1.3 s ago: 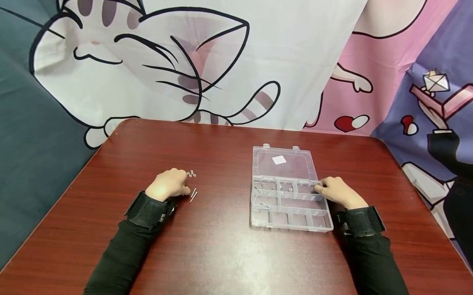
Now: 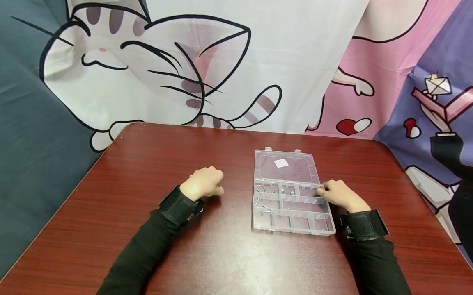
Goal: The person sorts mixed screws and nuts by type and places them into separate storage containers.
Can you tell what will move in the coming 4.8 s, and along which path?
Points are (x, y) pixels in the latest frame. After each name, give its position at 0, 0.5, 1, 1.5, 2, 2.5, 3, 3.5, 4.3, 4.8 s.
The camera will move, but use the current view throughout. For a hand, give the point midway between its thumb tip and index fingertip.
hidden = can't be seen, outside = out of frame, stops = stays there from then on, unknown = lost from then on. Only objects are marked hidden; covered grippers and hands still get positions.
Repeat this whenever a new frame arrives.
left hand: (210, 188) (230, 188) (242, 189) (254, 191) (260, 191) (261, 190) (260, 191) (253, 189) (225, 180) (206, 181)

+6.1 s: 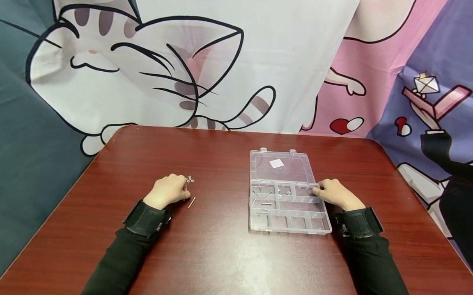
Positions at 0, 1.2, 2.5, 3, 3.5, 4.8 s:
long silver screw: (186, 192) hidden hidden hidden hidden (265, 209)
left hand: (178, 195) (171, 194) (204, 188) (231, 190) (249, 195) (256, 195)

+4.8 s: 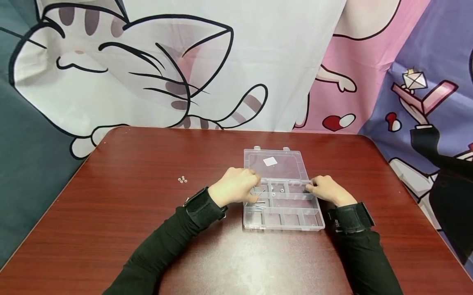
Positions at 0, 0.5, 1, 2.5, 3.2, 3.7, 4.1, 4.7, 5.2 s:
long silver screw: (186, 202) (186, 202) (186, 202) (186, 202) (184, 198) (185, 197) (183, 198) (187, 196) (198, 194)
left hand: (249, 193) (243, 191) (224, 186) (176, 199) (176, 202) (174, 202) (173, 201) (176, 199) (187, 195)

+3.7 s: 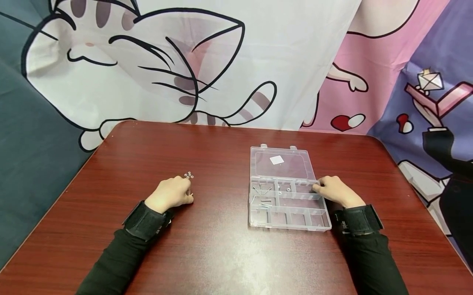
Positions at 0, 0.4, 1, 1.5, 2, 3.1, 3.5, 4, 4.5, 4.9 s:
long silver screw: (191, 193) (190, 194) (194, 192) (205, 190) (215, 189) hidden hidden hidden hidden (266, 204)
left hand: (181, 197) (180, 197) (183, 195) (194, 191) (204, 189) (237, 185) (248, 190) (254, 189) (256, 190) (257, 192)

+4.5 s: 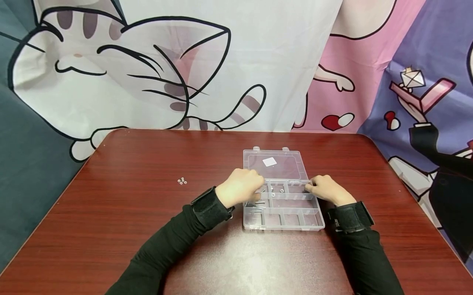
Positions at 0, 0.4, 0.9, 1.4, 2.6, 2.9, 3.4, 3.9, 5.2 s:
left hand: (249, 192) (250, 194) (246, 192) (225, 182) (174, 180) (174, 183) (174, 182) (172, 181) (170, 182)

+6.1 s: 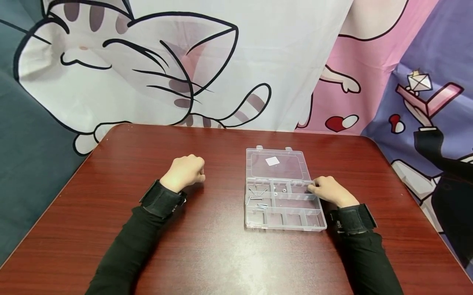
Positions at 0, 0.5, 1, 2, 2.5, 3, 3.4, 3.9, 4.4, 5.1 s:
left hand: (196, 176) (215, 176) (234, 179) (262, 188) (270, 192) (275, 192) (273, 191) (256, 183) (228, 175) (199, 170)

